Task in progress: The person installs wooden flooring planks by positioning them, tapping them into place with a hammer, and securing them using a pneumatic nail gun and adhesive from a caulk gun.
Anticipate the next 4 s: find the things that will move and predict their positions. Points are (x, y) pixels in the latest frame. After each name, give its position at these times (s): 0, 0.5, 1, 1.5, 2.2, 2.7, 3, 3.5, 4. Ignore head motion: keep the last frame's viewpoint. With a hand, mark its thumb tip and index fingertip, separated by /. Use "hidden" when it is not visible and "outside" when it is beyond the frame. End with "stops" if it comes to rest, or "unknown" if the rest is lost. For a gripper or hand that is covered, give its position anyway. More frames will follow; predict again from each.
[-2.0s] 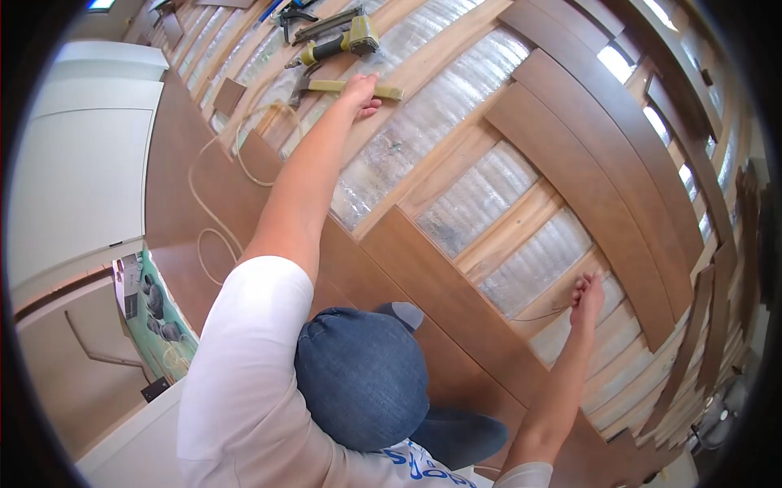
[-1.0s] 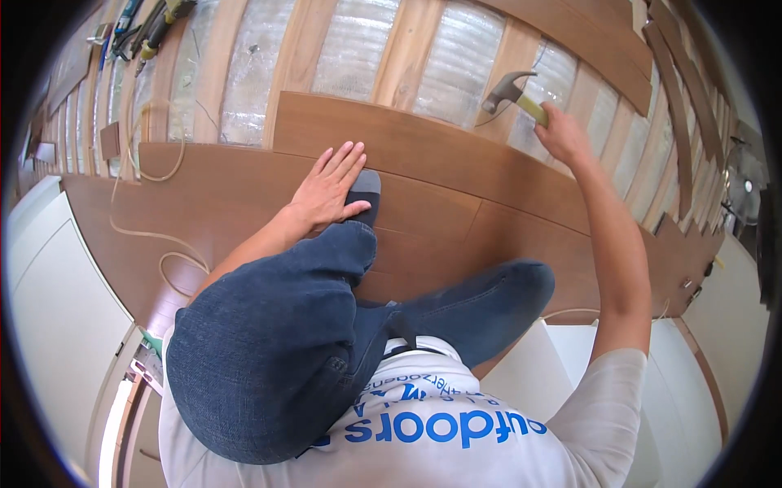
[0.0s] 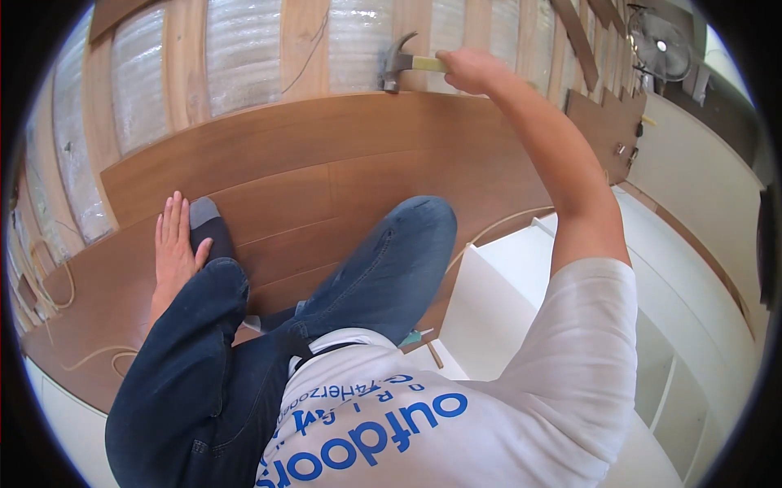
claw hammer with yellow-green handle: (425, 63) (260, 81) (104, 255) (84, 251) (90, 236) (88, 237) (89, 240) (87, 248) (85, 248)
left hand: (203, 238)/(184, 199) (197, 169)/(189, 135) (102, 227)/(105, 235) (86, 229)/(79, 225) (99, 227)/(96, 232) (98, 232)/(95, 234) (95, 229)/(92, 231) (91, 239)/(87, 236) (90, 242)/(85, 237)
right hand: (453, 69)/(448, 61) (272, 124)/(265, 89) (334, 162)/(358, 115) (306, 158)/(338, 102) (468, 168)/(468, 162) (488, 156)/(491, 152) (509, 110)/(511, 105) (503, 130)/(507, 118) (491, 161)/(490, 145)

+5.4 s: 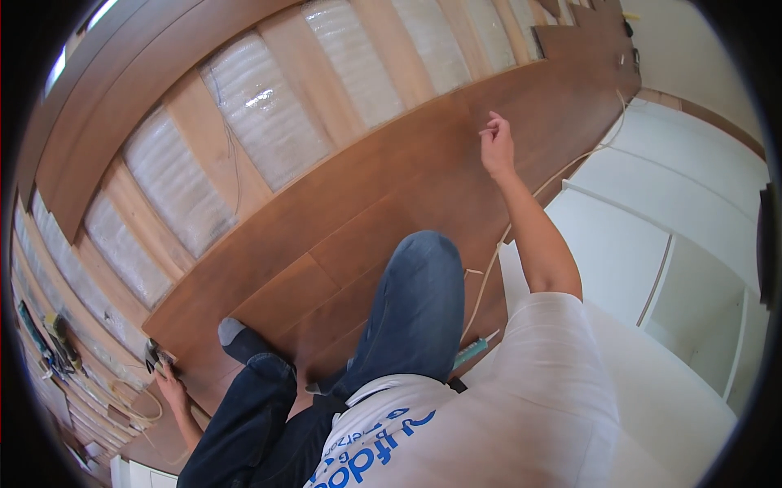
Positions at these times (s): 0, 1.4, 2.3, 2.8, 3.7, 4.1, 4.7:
claw hammer with yellow-green handle: (160, 368) (164, 375) (113, 339) (119, 347) stops
yellow-green pneumatic nail gun: (61, 339) (61, 339) (61, 339) (61, 335) (129, 349) (129, 354) (266, 327)
left hand: (165, 362)/(165, 362) (164, 360)/(158, 358) (86, 310)/(91, 311) (72, 331)/(68, 331) (209, 316)/(204, 316) (182, 341)/(181, 334) (166, 316)/(167, 322)
right hand: (485, 126)/(488, 120) (443, 180)/(447, 153) (446, 226)/(462, 210) (330, 258)/(326, 241) (137, 369)/(144, 343) (137, 370)/(139, 335) (276, 364)/(281, 292)

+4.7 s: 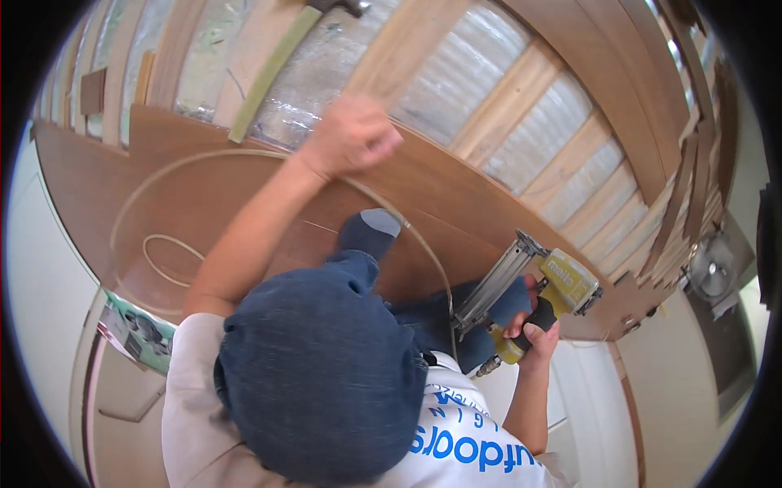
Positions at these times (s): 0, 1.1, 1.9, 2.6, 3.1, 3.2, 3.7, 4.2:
claw hammer with yellow-green handle: (279, 57) (438, 98) (285, 79) (282, 136) (265, 76) (254, 34) (248, 17) (248, 17)
yellow-green pneumatic nail gun: (532, 299) (513, 326) (510, 328) (512, 327) (514, 325) (514, 322) (442, 228) (360, 122)
left hand: (395, 139)/(380, 139) (438, 108)/(459, 95) (299, 77)/(283, 43) (290, 148)/(278, 116) (273, 91)/(259, 57) (260, 48)/(249, 15) (384, 166)/(399, 158) (392, 211)/(411, 179)
right hand: (527, 326)/(535, 284) (519, 340)/(516, 307) (519, 338)/(516, 302) (522, 337)/(523, 302) (527, 336)/(526, 301) (527, 332)/(528, 297) (460, 274)/(470, 205) (399, 160)/(403, 132)

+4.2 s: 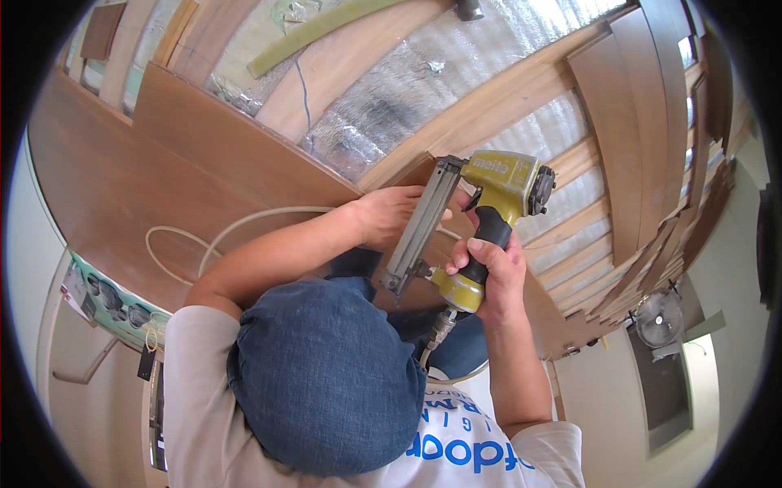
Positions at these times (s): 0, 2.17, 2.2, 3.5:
yellow-green pneumatic nail gun: (477, 222) (482, 188) (488, 185) (541, 223)
left hand: (419, 246)/(443, 222) (419, 246)/(435, 230) (418, 245)/(436, 229) (466, 292)/(490, 260)
right hand: (476, 241)/(474, 205) (458, 244)/(454, 200) (462, 242)/(460, 197) (566, 258)/(559, 245)

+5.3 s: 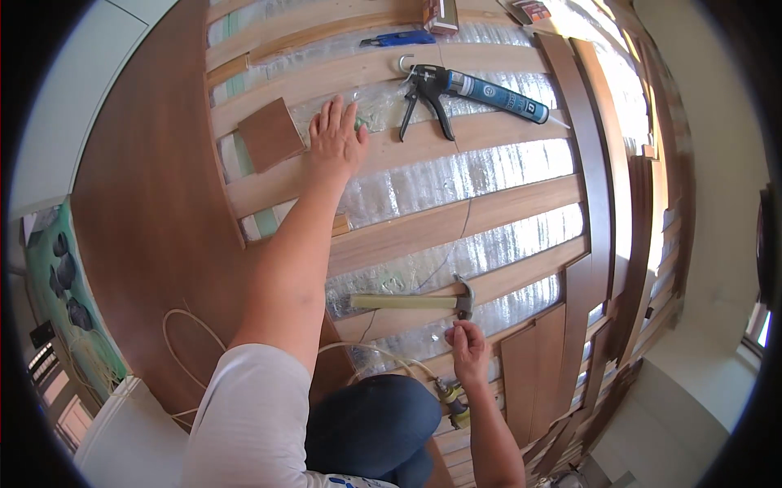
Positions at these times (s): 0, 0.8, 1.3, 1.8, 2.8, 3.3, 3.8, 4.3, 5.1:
bundle of nail strips: hidden (439, 11) (439, 11) (433, 6) (509, 319) (435, 476) outside (338, 480) outside
right hand: (457, 327)/(451, 325) (434, 25)/(446, 24) (421, 25)/(433, 25) (424, 16)/(432, 22) (513, 315)/(510, 309) (434, 469)/(432, 467) outside (334, 480)/(334, 481) outside

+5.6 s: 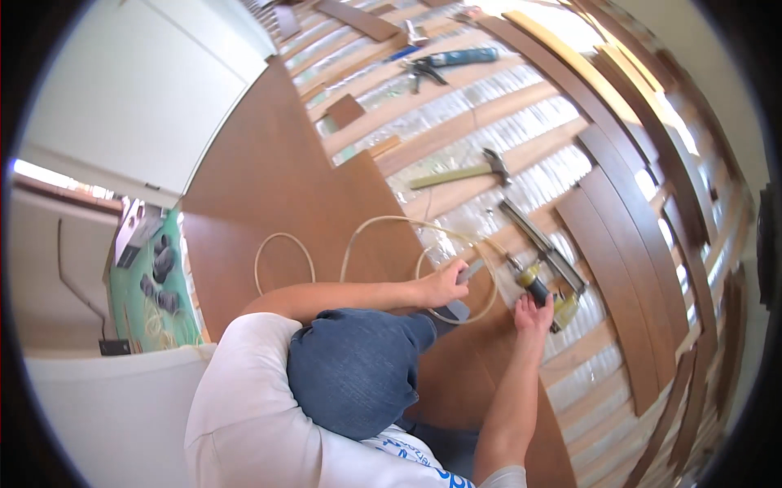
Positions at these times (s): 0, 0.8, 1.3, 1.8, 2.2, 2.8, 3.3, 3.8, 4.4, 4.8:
yellow-green pneumatic nail gun: (544, 274) (566, 382) (527, 373) (525, 374) (532, 372) (536, 373) (558, 383) (576, 389) (507, 272) (501, 253)
single silver nail strip: (469, 271) (494, 245) (515, 320) (514, 330) (516, 338) (525, 335) hidden hidden hidden hidden
left hand: (465, 289)/(464, 277) (503, 260)/(503, 269) (523, 322)/(525, 323) (517, 332)/(506, 323) (517, 338)/(504, 330) (522, 342)/(511, 326) (500, 354)/(500, 358) (537, 329)/(542, 336) (463, 324)/(467, 318) (464, 319)/(469, 314)
right hand: (547, 294)/(529, 293) (575, 395)/(575, 383) (530, 377)/(530, 368) (523, 372)/(520, 363) (527, 375)/(524, 365) (535, 379)/(532, 367) (562, 393)/(557, 386) (565, 403)/(564, 393) (500, 305)/(503, 302) (496, 284)/(499, 283)

